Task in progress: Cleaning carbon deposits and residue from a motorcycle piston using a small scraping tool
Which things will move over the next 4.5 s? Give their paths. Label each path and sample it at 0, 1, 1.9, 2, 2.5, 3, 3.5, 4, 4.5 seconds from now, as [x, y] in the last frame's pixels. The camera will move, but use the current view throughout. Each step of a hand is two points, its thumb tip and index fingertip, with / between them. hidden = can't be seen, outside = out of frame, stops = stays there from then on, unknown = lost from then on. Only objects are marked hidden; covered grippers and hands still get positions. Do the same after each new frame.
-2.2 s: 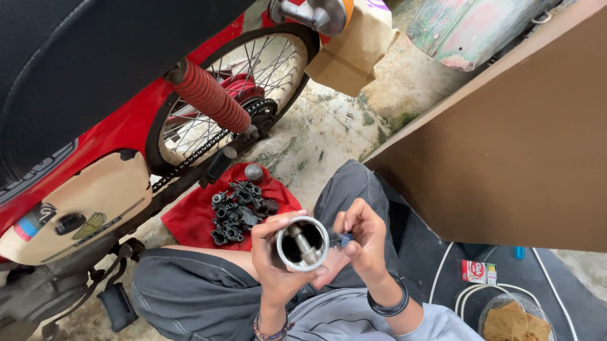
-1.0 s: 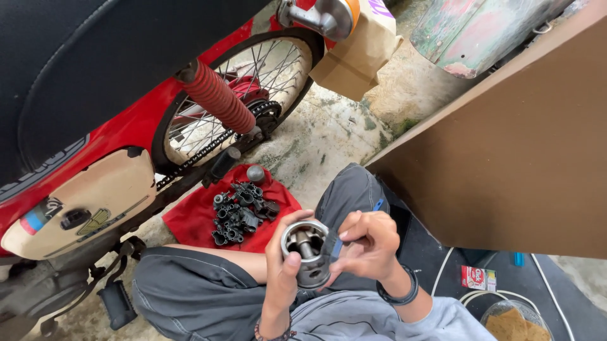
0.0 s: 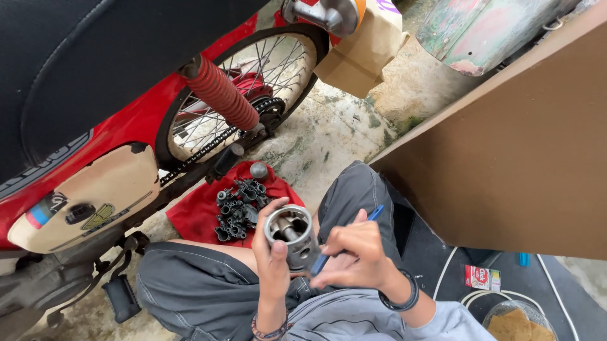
blue-handled wire brush: [347, 240] [343, 216] [339, 233] [341, 228] [346, 223] [344, 224] [347, 225] [345, 226] [350, 222]
left hand: [280, 240]/[286, 202] [294, 258]/[292, 204] [273, 265]/[289, 205] [274, 263]/[290, 205] [277, 265]/[294, 205] [277, 263]/[296, 205] [277, 265]/[298, 207] [278, 262]/[300, 206] [283, 263]/[305, 207]
right hand: [318, 291]/[329, 253] [318, 263]/[330, 234] [315, 297]/[324, 257] [317, 293]/[326, 249] [319, 280]/[329, 246] [322, 292]/[329, 246] [320, 281]/[330, 248] [322, 292]/[330, 249] [321, 273]/[336, 244]

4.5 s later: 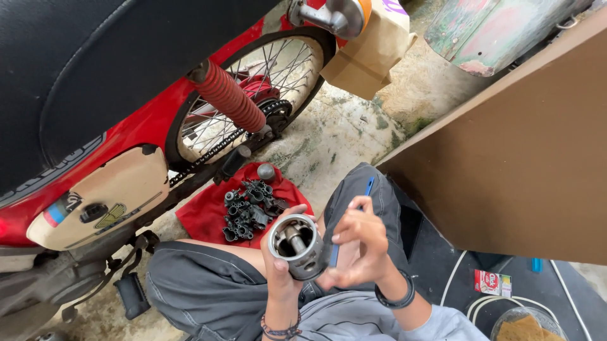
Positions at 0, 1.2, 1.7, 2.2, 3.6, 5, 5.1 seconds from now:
silver metal piston: [297, 245] [308, 245] [303, 242] [305, 244] [310, 246] [305, 243] [309, 246]
blue-handled wire brush: [352, 223] [358, 218] [348, 239] [348, 240] [353, 242] [349, 252] [353, 248]
left hand: [283, 262]/[307, 208] [296, 266]/[317, 211] [297, 265]/[304, 207] [302, 270]/[306, 214] [309, 274]/[314, 216] [302, 270]/[308, 214] [307, 274]/[314, 217]
right hand: [322, 273]/[337, 244] [334, 267]/[345, 236] [342, 260]/[343, 239] [349, 247]/[350, 241] [354, 248]/[352, 242] [342, 259]/[344, 251] [352, 256]/[350, 246]

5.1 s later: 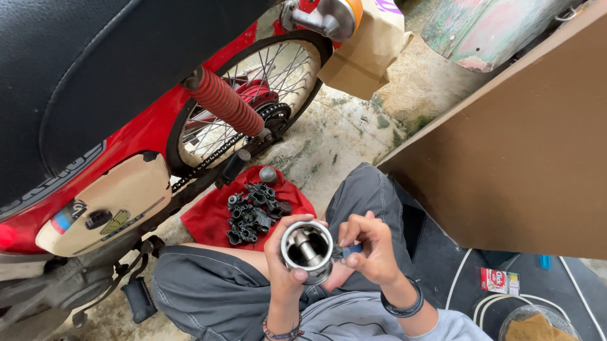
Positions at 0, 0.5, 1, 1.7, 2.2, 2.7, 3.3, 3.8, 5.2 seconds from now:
silver metal piston: [307, 249] [310, 250] [309, 248] [303, 242] [311, 245] [324, 250] [342, 265] [332, 265] [264, 167]
blue-handled wire brush: [352, 250] [354, 249] [353, 246] [353, 217] [364, 224] [370, 240] [386, 250] [386, 238] [310, 185]
left hand: [304, 277]/[312, 220] [306, 277]/[314, 220] [308, 271]/[312, 218] [282, 251]/[308, 211] [290, 249]/[319, 213] [304, 250]/[331, 217] [324, 252]/[355, 228] [309, 250]/[347, 224] [249, 154]/[277, 140]
right hand: [350, 259]/[350, 248] [352, 259]/[351, 248] [351, 258]/[350, 245] [336, 261]/[343, 237] [339, 267]/[349, 241] [346, 296]/[355, 258] [362, 297]/[370, 263] [355, 288]/[366, 250] [302, 183]/[307, 178]

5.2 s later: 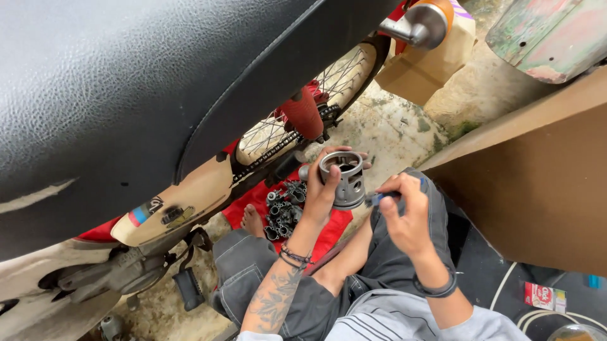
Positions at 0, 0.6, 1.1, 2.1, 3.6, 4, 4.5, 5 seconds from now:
silver metal piston: [343, 178] [334, 181] [343, 177] [360, 177] [353, 188] [356, 192] [365, 184] [368, 182]
blue-handled wire brush: [387, 197] [387, 196] [395, 190] [398, 182] [397, 205] [398, 200] [412, 207] [419, 214]
left hand: [335, 166]/[353, 149] [323, 181]/[339, 154] [339, 179]/[336, 147] [355, 175]/[373, 154] [361, 218]/[367, 164] [364, 225]/[369, 167] [381, 180]/[373, 158] [372, 174]/[380, 161]
right hand: [383, 196]/[380, 189] [345, 229]/[368, 203] [364, 205]/[379, 189] [384, 188]/[393, 187] [382, 199]/[390, 203] [383, 197]/[391, 202] [407, 206]/[409, 191] [389, 197]/[388, 194]

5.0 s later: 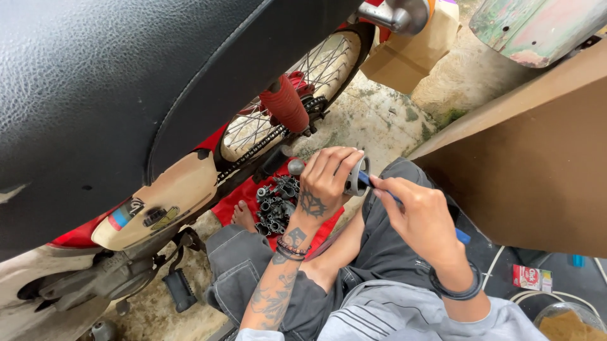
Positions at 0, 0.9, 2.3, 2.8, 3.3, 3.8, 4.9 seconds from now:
silver metal piston: [354, 174] [363, 183] [364, 186] [359, 175] [356, 173] [357, 172] [361, 175]
blue-handled wire brush: [406, 205] [425, 203] [438, 216] [448, 216] [418, 212] [424, 214] [424, 213]
left hand: [357, 166]/[364, 153] [371, 176]/[374, 161] [370, 187]/[381, 177] [367, 170]/[377, 168] [357, 165]/[367, 159] [357, 164]/[368, 154] [360, 163]/[375, 157]
right hand: [375, 188]/[374, 186] [396, 196]/[390, 194] [402, 213]/[423, 215] [450, 226]/[428, 211] [403, 218]/[401, 206] [416, 222]/[416, 207] [408, 211]/[398, 195]

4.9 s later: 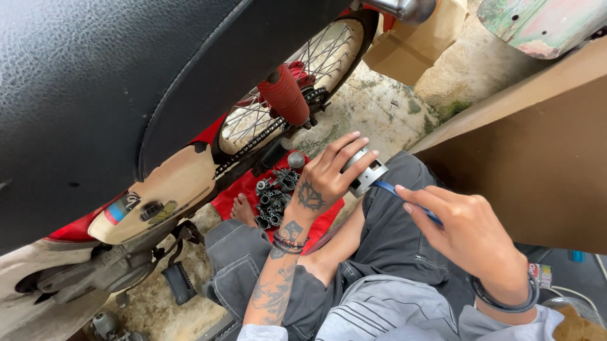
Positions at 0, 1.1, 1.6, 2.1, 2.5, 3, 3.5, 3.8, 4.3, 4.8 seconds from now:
silver metal piston: [361, 170] [371, 178] [369, 188] [356, 176] [347, 167] [349, 167] [357, 175] [356, 172] [351, 168] [359, 174]
blue-handled wire brush: [425, 209] [439, 182] [434, 172] [473, 169] [389, 210] [399, 209] [428, 185] [428, 192] [407, 203] [423, 204]
left hand: [361, 157]/[377, 151] [373, 191]/[381, 155] [378, 211]/[378, 165] [370, 190]/[363, 153] [363, 177]/[345, 141] [363, 178]/[346, 142] [363, 180]/[366, 151] [370, 180]/[362, 145] [368, 178]/[353, 145] [371, 186]/[361, 148]
right hand: [409, 207]/[399, 190] [443, 182]/[417, 181] [446, 173]/[419, 174] [515, 164]/[486, 165] [411, 231]/[394, 220] [419, 226]/[400, 218] [439, 184]/[413, 180] [446, 206]/[426, 194] [423, 211]/[403, 209] [430, 217]/[412, 199]

